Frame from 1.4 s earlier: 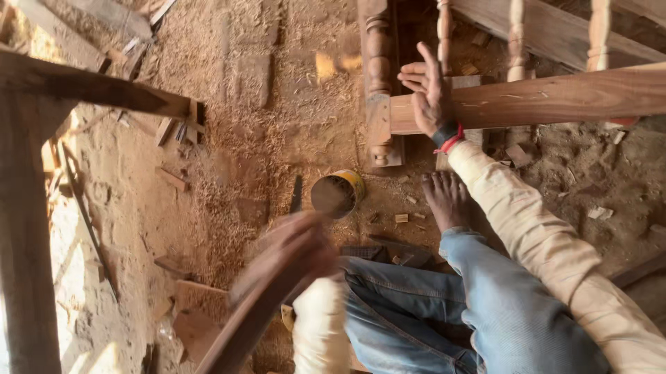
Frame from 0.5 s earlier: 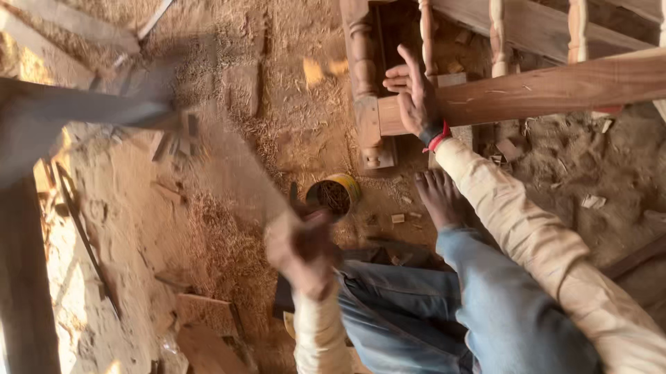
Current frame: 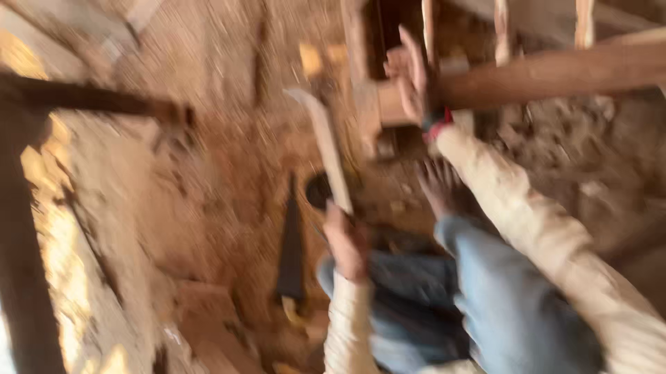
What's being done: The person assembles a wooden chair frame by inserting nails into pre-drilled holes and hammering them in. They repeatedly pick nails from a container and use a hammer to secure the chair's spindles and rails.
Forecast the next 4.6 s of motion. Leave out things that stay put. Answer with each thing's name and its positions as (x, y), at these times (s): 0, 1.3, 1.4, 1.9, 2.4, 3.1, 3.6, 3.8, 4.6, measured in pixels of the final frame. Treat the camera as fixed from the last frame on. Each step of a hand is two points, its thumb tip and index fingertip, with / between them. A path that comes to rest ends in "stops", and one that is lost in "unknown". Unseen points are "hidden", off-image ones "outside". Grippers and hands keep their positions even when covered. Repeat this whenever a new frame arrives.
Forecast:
wooden-handled hammer: (329, 156) (400, 202) (402, 201) (391, 216) stops
wooden spindle frame with knobbed posts: (520, 42) (520, 42) (520, 42) outside (474, 5) (230, 97) (224, 94) stops
left hand: (357, 217)/(355, 209) (395, 247)/(383, 230) (398, 240)/(386, 224) (359, 131)/(333, 114) (314, 131)/(289, 118) (262, 247)/(274, 240) (258, 218)/(263, 217) (280, 221)/(281, 223) (302, 236)/(301, 232)
right hand: (403, 76)/(403, 30) (389, 73)/(380, 41) (439, 37)/outside outside (496, 20)/(510, 12) (235, 115)/(235, 96) outside outside outside

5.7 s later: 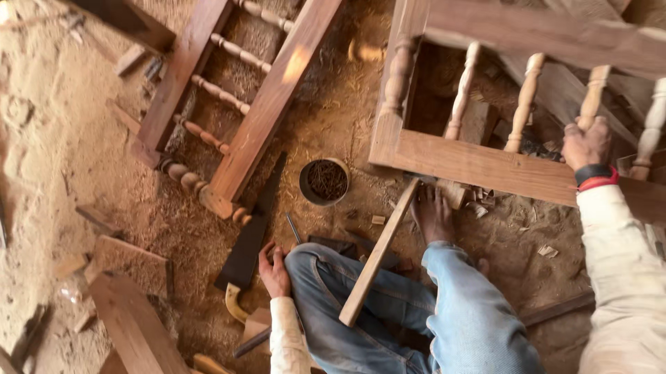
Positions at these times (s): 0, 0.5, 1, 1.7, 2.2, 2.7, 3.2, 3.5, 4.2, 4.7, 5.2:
wooden spindle frame with square-ended posts: (590, 109) (576, 109) (577, 123) (593, 115) (521, 88) (558, 82) stops
yellow tin can of nails: (325, 181) (325, 181) (325, 181) (327, 173) (342, 162) (342, 162) (342, 162) (342, 162) (342, 162) (342, 162) (296, 173)
small bunch of nails: hidden hidden hidden hidden hidden hidden hidden hidden (366, 168) (416, 162) (436, 149)
left hand: (277, 240)/(273, 234) (350, 231)/(346, 224) (380, 263)/(377, 233) (312, 178)/(302, 170) (326, 169)/(319, 166) (350, 161)/(349, 164) (351, 160)/(348, 165) (350, 158)/(349, 160) (366, 169)/(369, 168) (345, 163)/(326, 154) (272, 177)/(269, 164)
right hand: (567, 119)/(576, 113) (478, 128)/(486, 121) (479, 128)/(482, 134) (490, 128)/(493, 135) (448, 120)/(447, 115) (452, 114)/(449, 111) (451, 118)/(449, 112) (450, 118)/(449, 111) (415, 138)/(394, 146) (414, 145)/(404, 156) (433, 132)/(430, 144)

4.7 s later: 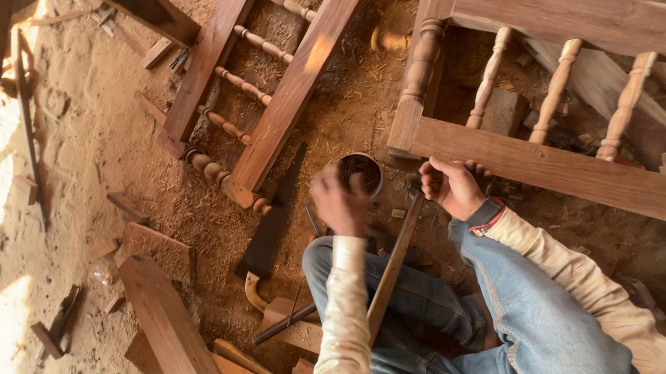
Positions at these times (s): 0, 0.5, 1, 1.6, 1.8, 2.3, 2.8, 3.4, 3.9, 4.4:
wooden-handled hammer: (395, 262) (395, 262) (399, 246) (327, 216) (355, 212) (346, 213) (377, 253) (379, 254) (378, 255) (396, 260)
yellow tin can of nails: (359, 177) (311, 185) (292, 190) stops
small bunch of nails: (435, 179) (458, 168) hidden hidden hidden hidden hidden hidden hidden hidden
single nail: hidden hidden hidden hidden hidden hidden hidden (437, 114) (419, 109) (419, 110)
left hand: (361, 180)/(341, 170) (287, 189)/(284, 176) (408, 251)/(395, 219) (325, 186)/(327, 185) (356, 183)/(357, 175) (359, 195)/(361, 184) (391, 224)/(388, 221) (391, 225)/(388, 221) (393, 225)/(389, 220) (399, 243)/(400, 238)
right hand: (433, 161)/(423, 173) (455, 149)/(451, 162) (481, 108)/(493, 127) (468, 116)/(489, 133) (470, 116)/(489, 133) (489, 120)/(493, 128) (511, 102)/(498, 104) (451, 110)/(439, 117) (426, 109)/(424, 104) (421, 112)/(423, 108)

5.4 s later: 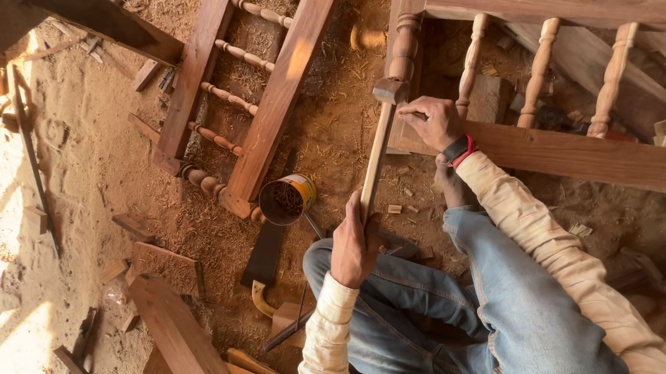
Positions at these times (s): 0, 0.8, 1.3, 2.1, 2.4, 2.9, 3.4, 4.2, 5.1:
wooden-handled hammer: (375, 166) (367, 174) (367, 175) (342, 139) (237, 314) (213, 327) (175, 271) (352, 191) (343, 225)
left hand: (374, 218)/(358, 193) (366, 198)/(354, 196) (357, 206)/(353, 202) (346, 237)/(349, 235) (349, 233)/(348, 224) (326, 235)/(322, 223) (339, 238)/(333, 236) (358, 238)/(346, 226) (339, 236)/(336, 231)
right hand: (399, 113)/(399, 109) (433, 88)/(437, 56) (433, 90)/(440, 59) (440, 83)/(443, 57) (438, 88)/(445, 59) (433, 82)/(446, 49) (431, 88)/(442, 54) (443, 82)/(430, 67) (427, 84)/(423, 76)

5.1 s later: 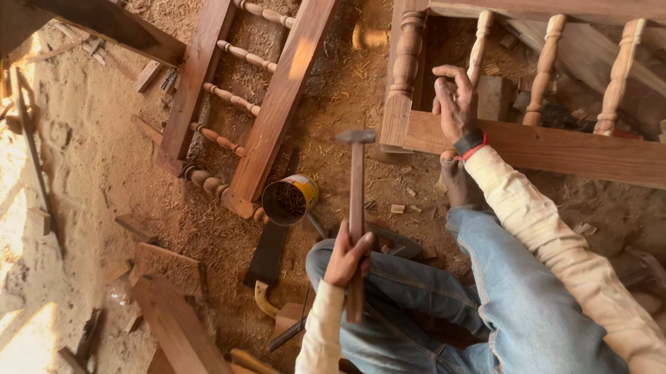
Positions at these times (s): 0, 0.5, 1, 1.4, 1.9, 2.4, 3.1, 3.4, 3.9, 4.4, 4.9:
wooden-handled hammer: (357, 216) (352, 168) (351, 174) (332, 177) (349, 195) (372, 186) (318, 157) (280, 191) (229, 333) (206, 360) (220, 196)
single nail: hidden hidden (409, 188) (391, 148) (395, 125) hidden hidden hidden hidden hidden hidden
left hand: (354, 226)/(350, 222) (396, 194)/(375, 189) (397, 194)/(374, 188) (375, 194)/(353, 190) (369, 240)/(353, 223) (372, 232)/(357, 210) (345, 239)/(339, 232) (367, 226)/(357, 207) (307, 278)/(306, 271) (304, 299)/(294, 288) (329, 284)/(326, 269)
right hand: (439, 78)/(435, 71) (418, 141)/(417, 148) (417, 150)/(402, 156) (395, 152)/(395, 154) (397, 125)/(396, 124) (400, 126)/(399, 127) (427, 105)/(432, 60) (431, 104)/(440, 62) (438, 102)/(444, 65) (441, 101)/(448, 59) (441, 101)/(451, 59)

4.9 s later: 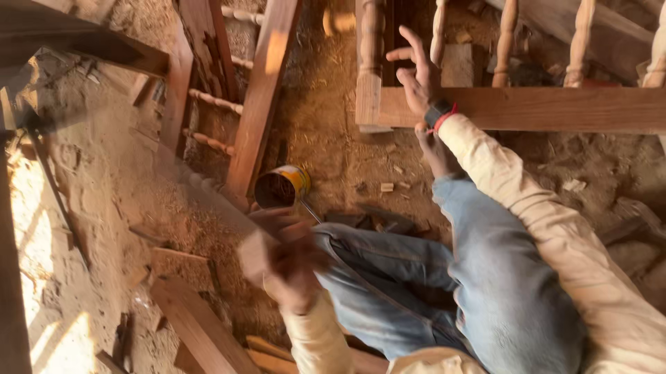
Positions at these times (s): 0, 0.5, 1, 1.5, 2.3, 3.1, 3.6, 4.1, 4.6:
wooden-handled hammer: (177, 177) (356, 143) (354, 175) (362, 177) (268, 171) (383, 237) (390, 226) stops
wooden spindle frame with square-ended posts: (580, 42) (580, 42) (580, 42) (580, 42) (580, 42) (580, 42) (580, 42) (577, 28) (591, 27)
left hand: (293, 250)/(290, 237) (366, 221)/(362, 223) (368, 211)/(366, 205) (380, 212)/(373, 207) (338, 217)/(334, 215) (404, 243)/(395, 241) (402, 228)/(401, 230) stops
right hand: (406, 69)/(407, 25) (406, 64)/(414, 16) (406, 68)/(405, 21) (411, 71)/(413, 27) (409, 69)/(404, 30) (395, 69)/(400, 30) (410, 78)/(411, 57) (535, 4)/outside outside

